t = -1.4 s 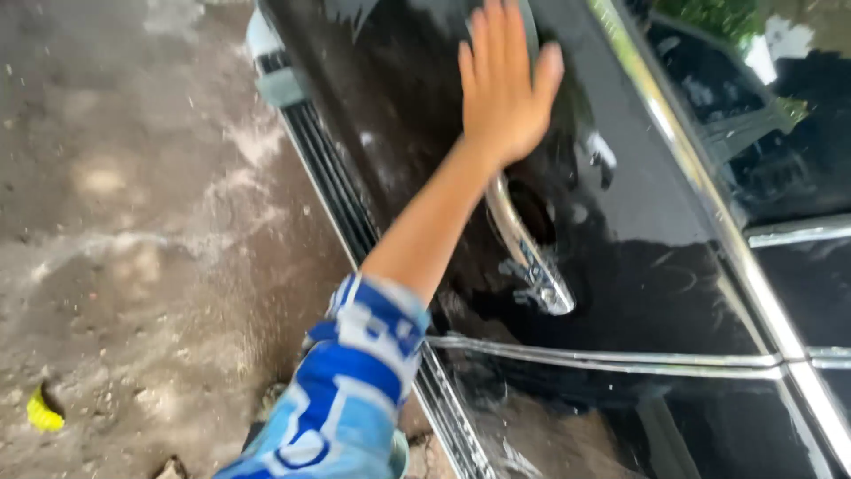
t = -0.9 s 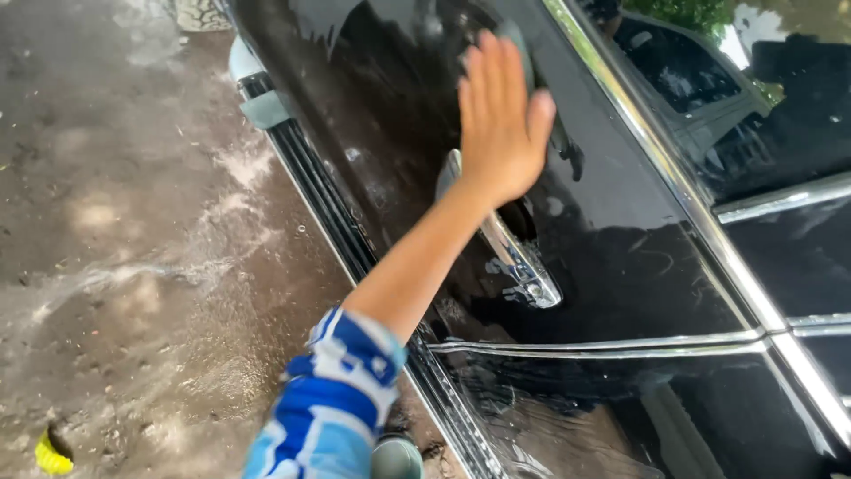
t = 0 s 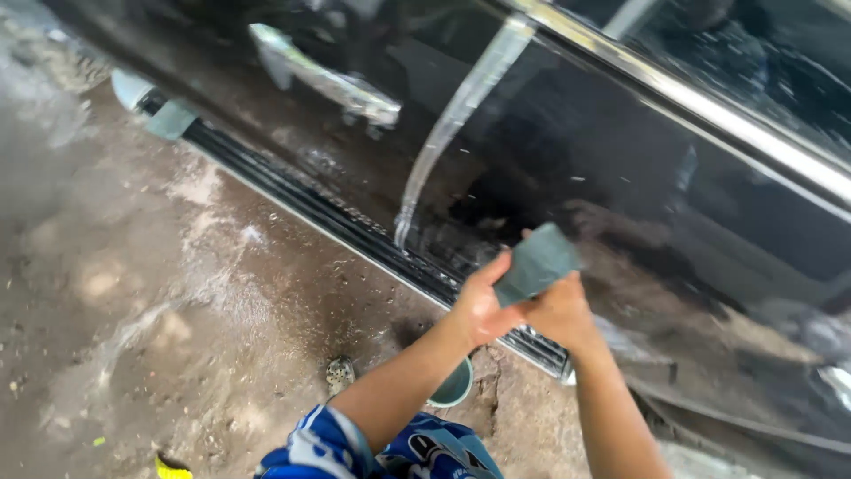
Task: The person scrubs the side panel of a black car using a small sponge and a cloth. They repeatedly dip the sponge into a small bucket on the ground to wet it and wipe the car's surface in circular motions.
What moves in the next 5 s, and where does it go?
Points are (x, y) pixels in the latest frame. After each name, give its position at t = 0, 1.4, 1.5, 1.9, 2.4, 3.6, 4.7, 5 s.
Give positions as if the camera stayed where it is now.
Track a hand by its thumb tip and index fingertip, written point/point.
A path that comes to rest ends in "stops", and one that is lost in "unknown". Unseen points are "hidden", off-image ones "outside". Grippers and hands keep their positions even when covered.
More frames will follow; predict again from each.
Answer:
flat grey-green sponge pad: (537, 263) (619, 98) (628, 92) (617, 105) (751, 111) (680, 74) (641, 54) (772, 120)
crumpled beige cloth: hidden hidden (775, 35) outside outside outside outside outside
right hand: (515, 293)/(520, 250) (663, 108)/(718, 64) (628, 109)/(651, 59) (616, 121)/(636, 74) (695, 121)/(755, 95) (680, 73)/(714, 40) (635, 62)/(672, 19) (764, 121)/(793, 87)

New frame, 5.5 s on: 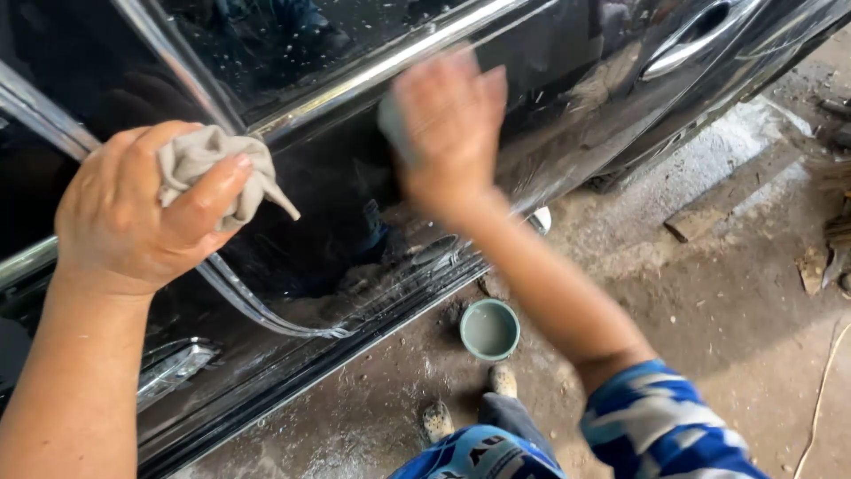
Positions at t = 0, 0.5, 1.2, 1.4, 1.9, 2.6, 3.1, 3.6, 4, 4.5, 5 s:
flat grey-green sponge pad: (402, 122) (336, 165) (467, 72) (449, 99) (473, 44) (538, 48) (408, 128) (511, 27) (530, 22) outside (485, 75)
crumpled beige cloth: (223, 173) (168, 214) (278, 161) (382, 103) (425, 27) (317, 133) (292, 122) (289, 120) (283, 134) (276, 135) (300, 127)
left hand: (251, 193)/(250, 158) (185, 216)/(188, 196) (281, 181)/(294, 156) (372, 120)/(380, 97) (428, 40)/outside (335, 140)/(324, 111) (315, 131)/(308, 100) (315, 125)/(309, 80) (305, 138)/(303, 92) (301, 137)/(288, 98) (332, 131)/(316, 96)
right hand: (409, 118)/(404, 80) (360, 188)/(367, 118) (441, 124)/(457, 58) (444, 133)/(437, 83) (450, 90)/(477, 31) (489, 106)/(496, 48) (396, 157)/(393, 108) (510, 55)/outside (530, 36)/outside (522, 56)/outside (501, 89)/(485, 56)

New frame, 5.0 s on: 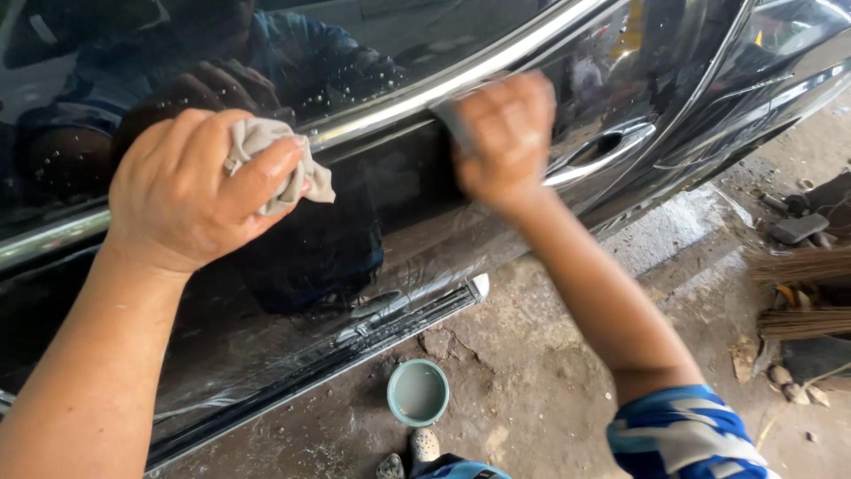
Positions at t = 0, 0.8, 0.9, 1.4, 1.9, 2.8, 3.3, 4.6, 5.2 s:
flat grey-green sponge pad: (459, 122) (644, 57) (553, 96) (483, 132) (406, 152) (412, 153) (452, 129) (385, 152) (509, 59)
crumpled beige cloth: (277, 165) (313, 145) (314, 145) (316, 147) (319, 134) (302, 143) (291, 157) (301, 140) (235, 183)
left hand: (309, 170)/(296, 135) (335, 145)/(321, 130) (350, 146)/(322, 129) (345, 144)/(326, 128) (332, 127)/(327, 118) (320, 141)/(312, 125) (314, 154)/(303, 130) (304, 145)/(305, 120) (277, 219)/(245, 170)
right hand: (473, 135)/(459, 105) (649, 44)/outside (565, 112)/(542, 61) (482, 117)/(481, 101) (445, 140)/(407, 116) (421, 154)/(403, 118) (457, 136)/(435, 104) (404, 159)/(409, 115) (481, 101)/(480, 59)

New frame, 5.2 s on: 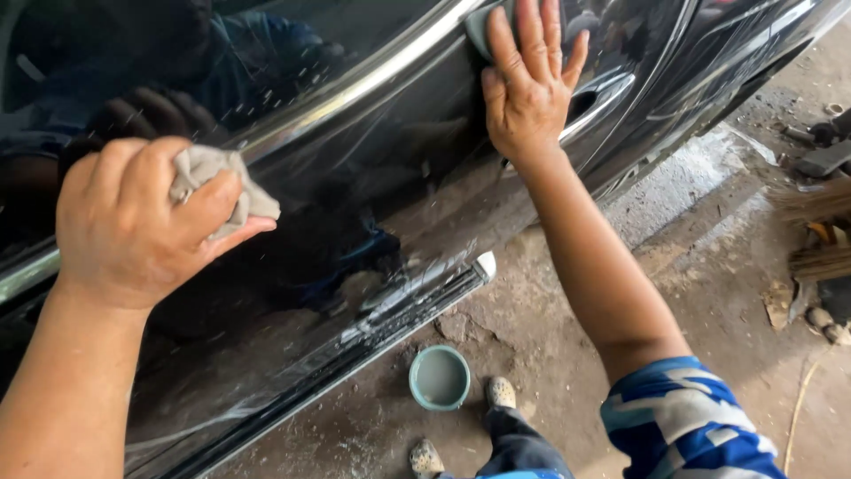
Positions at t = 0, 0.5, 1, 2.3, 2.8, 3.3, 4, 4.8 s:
flat grey-green sponge pad: (505, 29) (357, 75) (332, 114) outside (365, 58) outside (262, 133) (408, 35)
crumpled beige cloth: (219, 190) (328, 17) hidden (188, 183) (174, 187) (154, 182) (164, 166) (165, 172)
left hand: (269, 223)/(228, 176) (319, 34)/(300, 22) unknown
right hand: (478, 79)/(473, 32) (361, 130)/(341, 76) (369, 131)/(340, 92) (456, 29)/outside (401, 67)/(367, 22) outside (286, 174)/(237, 150) (397, 78)/outside

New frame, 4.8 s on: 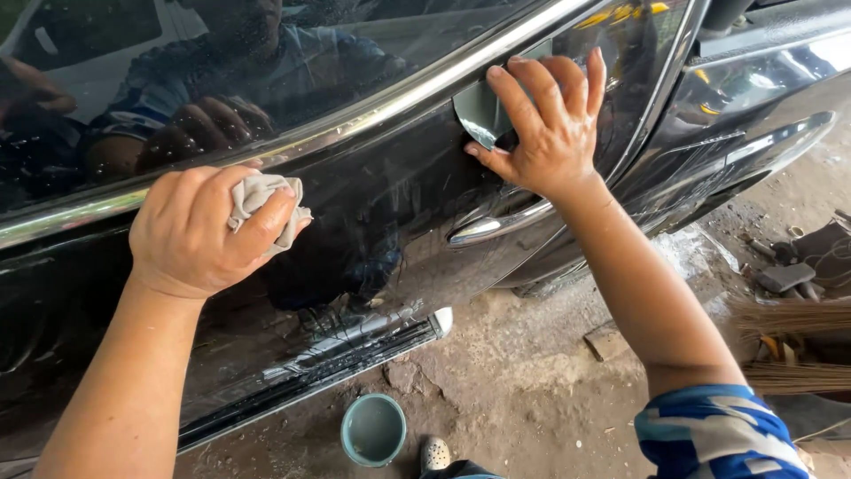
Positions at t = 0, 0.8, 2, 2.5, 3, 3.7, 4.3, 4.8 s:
flat grey-green sponge pad: (492, 104) (481, 85) (471, 115) (515, 116) (529, 273) (543, 419) (535, 432) (328, 462)
crumpled beige cloth: (269, 209) (268, 208) (267, 211) (278, 218) (472, 333) (605, 426) (611, 440) (537, 366)
left hand: (309, 205)/(299, 183) (306, 206)/(295, 181) (309, 206)/(291, 185) (307, 214)/(293, 193) (494, 345)/(465, 304) (554, 423)/(535, 414) (540, 436)/(533, 422) (394, 410)/(333, 449)
right hand: (473, 138)/(500, 72) (487, 110)/(495, 71) (441, 164)/(434, 130) (470, 161)/(477, 123) (476, 309)/(449, 301) (609, 409)/(586, 408) (618, 427)/(582, 420) (525, 335)/(515, 353)

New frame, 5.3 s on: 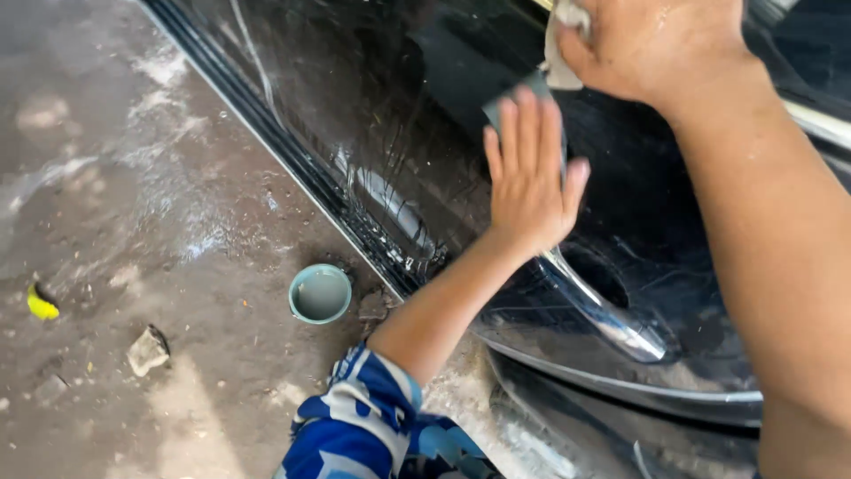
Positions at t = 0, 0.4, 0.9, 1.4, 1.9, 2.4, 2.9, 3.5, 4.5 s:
flat grey-green sponge pad: (521, 109) (505, 115) (429, 30) (331, 11) (433, 94) (416, 109) (323, 23) (341, 6) (291, 22)
crumpled beige cloth: (565, 47) (511, 23) outside (466, 28) (456, 32) (469, 31) (474, 46) (460, 55) (498, 85)
left hand: (581, 162)/(545, 101) (555, 166)/(532, 102) (487, 75)/(451, 15) (387, 17)/outside (473, 153)/(448, 94) (450, 142)/(427, 84) (367, 48)/outside (414, 71)/(383, 15) (347, 51)/(301, 15)
right hand: (572, 35)/(598, 19) (515, 39)/(527, 15) (470, 6)/outside (463, 29)/(431, 3) (451, 40)/(423, 8) (460, 41)/(430, 5) (464, 55)/(437, 21) (453, 58)/(424, 26) (487, 80)/(457, 52)

